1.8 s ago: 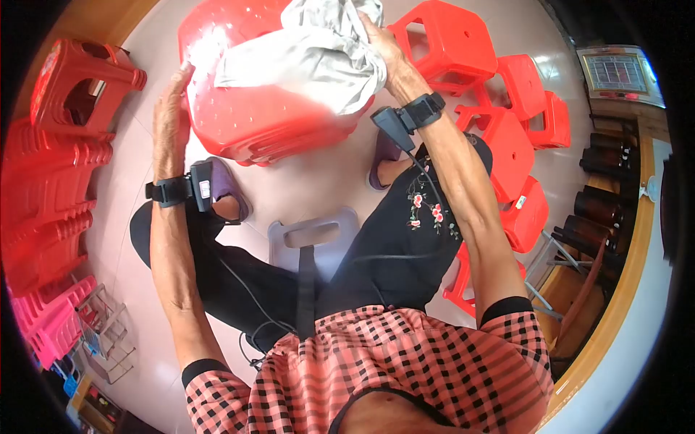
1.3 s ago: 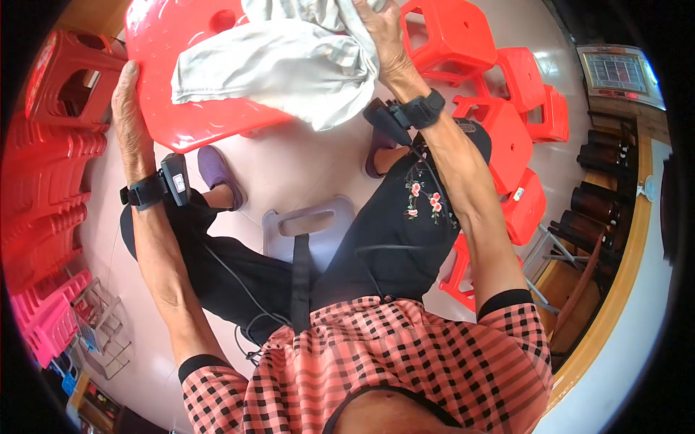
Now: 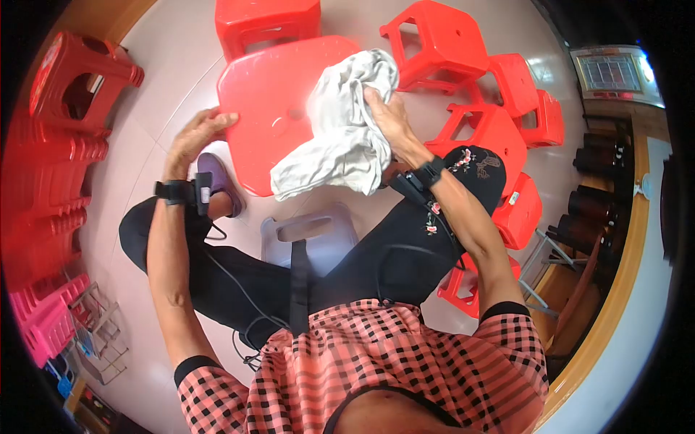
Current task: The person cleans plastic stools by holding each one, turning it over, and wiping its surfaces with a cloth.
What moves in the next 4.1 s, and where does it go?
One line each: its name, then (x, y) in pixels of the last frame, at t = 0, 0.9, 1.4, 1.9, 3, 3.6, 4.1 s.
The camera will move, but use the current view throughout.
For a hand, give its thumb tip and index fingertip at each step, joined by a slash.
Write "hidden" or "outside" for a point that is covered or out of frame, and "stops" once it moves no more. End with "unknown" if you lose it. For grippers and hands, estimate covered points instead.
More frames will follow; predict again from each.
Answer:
red plastic stool: (291, 114) (307, 131) (311, 132) (311, 140) (326, 138) (322, 155) (333, 130)
white cloth: (342, 125) (330, 93) (297, 180) (338, 96) (324, 117) (318, 93) (379, 73)
left hand: (235, 115)/(239, 116) (268, 125)/(268, 130) (236, 114)/(244, 125) (242, 113)/(258, 129) (293, 122)/(310, 124) (302, 152)/(297, 170) (294, 148)/(288, 168)
right hand: (364, 91)/(360, 93) (330, 96)/(342, 74) (317, 194)/(301, 175) (337, 87)/(347, 71) (340, 131)/(338, 103) (322, 116)/(323, 88) (381, 80)/(381, 71)

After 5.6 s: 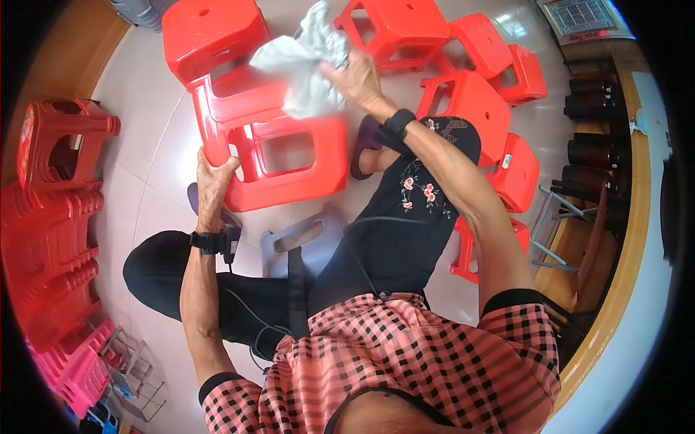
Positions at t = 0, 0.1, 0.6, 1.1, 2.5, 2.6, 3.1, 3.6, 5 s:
red plastic stool: (271, 139) (270, 135) (277, 136) (288, 139) (279, 141) (282, 151) (283, 148) (254, 142) (249, 131)
white cloth: (306, 65) (299, 96) (341, 59) (334, 70) (261, 147) (259, 105) (257, 102) (324, 85) (319, 88)
left hand: (236, 158)/(217, 144) (237, 158)/(220, 149) (233, 160)/(226, 149) (233, 164)/(234, 156) (254, 164)/(259, 161) (263, 161)/(271, 165) (233, 158)/(251, 152) (226, 159)/(242, 158) (184, 159)/(201, 155)
right hand: (321, 67)/(329, 49) (311, 101)/(312, 82) (349, 65)/(349, 71) (330, 73)/(327, 56) (272, 157)/(269, 140) (271, 107)/(274, 89) (274, 118)/(272, 90) (323, 90)/(332, 89) (320, 77)/(307, 79)

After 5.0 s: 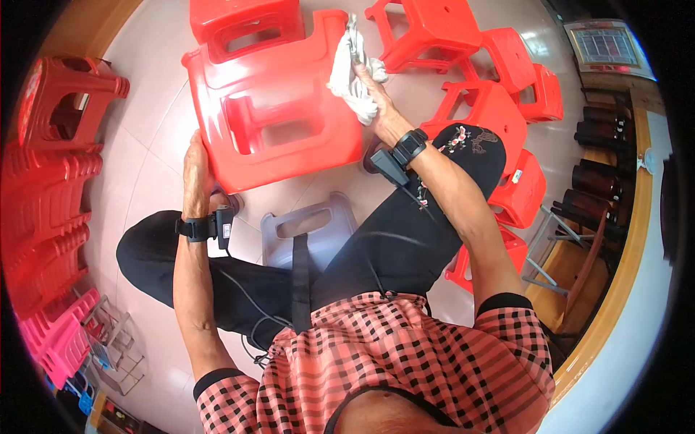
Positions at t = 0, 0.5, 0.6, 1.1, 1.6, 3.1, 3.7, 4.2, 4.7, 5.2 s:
red plastic stool: (274, 106) (285, 110) (274, 118) (291, 130) (295, 129) (302, 110) (298, 106) (290, 109) stops
white cloth: (354, 74) (339, 82) (324, 90) (296, 115) (293, 71) (318, 59) (379, 97) (300, 98) (368, 99) (341, 76)
left hand: (198, 127)/(216, 125) (315, 161)/(310, 153) (300, 160)/(294, 166) (297, 170)/(296, 171) (297, 159)/(282, 173) (271, 142)/(277, 155) (251, 137)/(264, 138) (260, 134)/(268, 144) (259, 130)/(266, 139) (249, 130)/(257, 141)
right hand: (358, 62)/(341, 63) (339, 77)/(332, 81) (321, 89)/(324, 77) (309, 112)/(291, 95) (286, 125)/(288, 79) (294, 66)/(308, 43) (376, 90)/(381, 89) (304, 115)/(298, 89) (380, 90)/(381, 82) (353, 92)/(351, 70)

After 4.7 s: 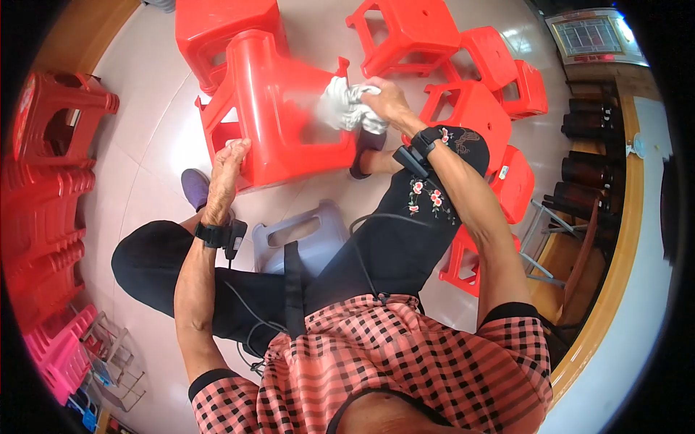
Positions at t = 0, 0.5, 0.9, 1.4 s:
red plastic stool: (274, 114) (271, 116) (275, 125) (253, 124)
white cloth: (350, 105) (322, 84) (362, 124) (332, 150)
left hand: (245, 141)/(252, 149) (235, 141)/(244, 152) (266, 148)/(258, 164) (275, 173)/(252, 145)
right hand: (360, 95)/(362, 88) (335, 100)/(332, 78) (355, 109)/(353, 109) (319, 137)/(314, 128)

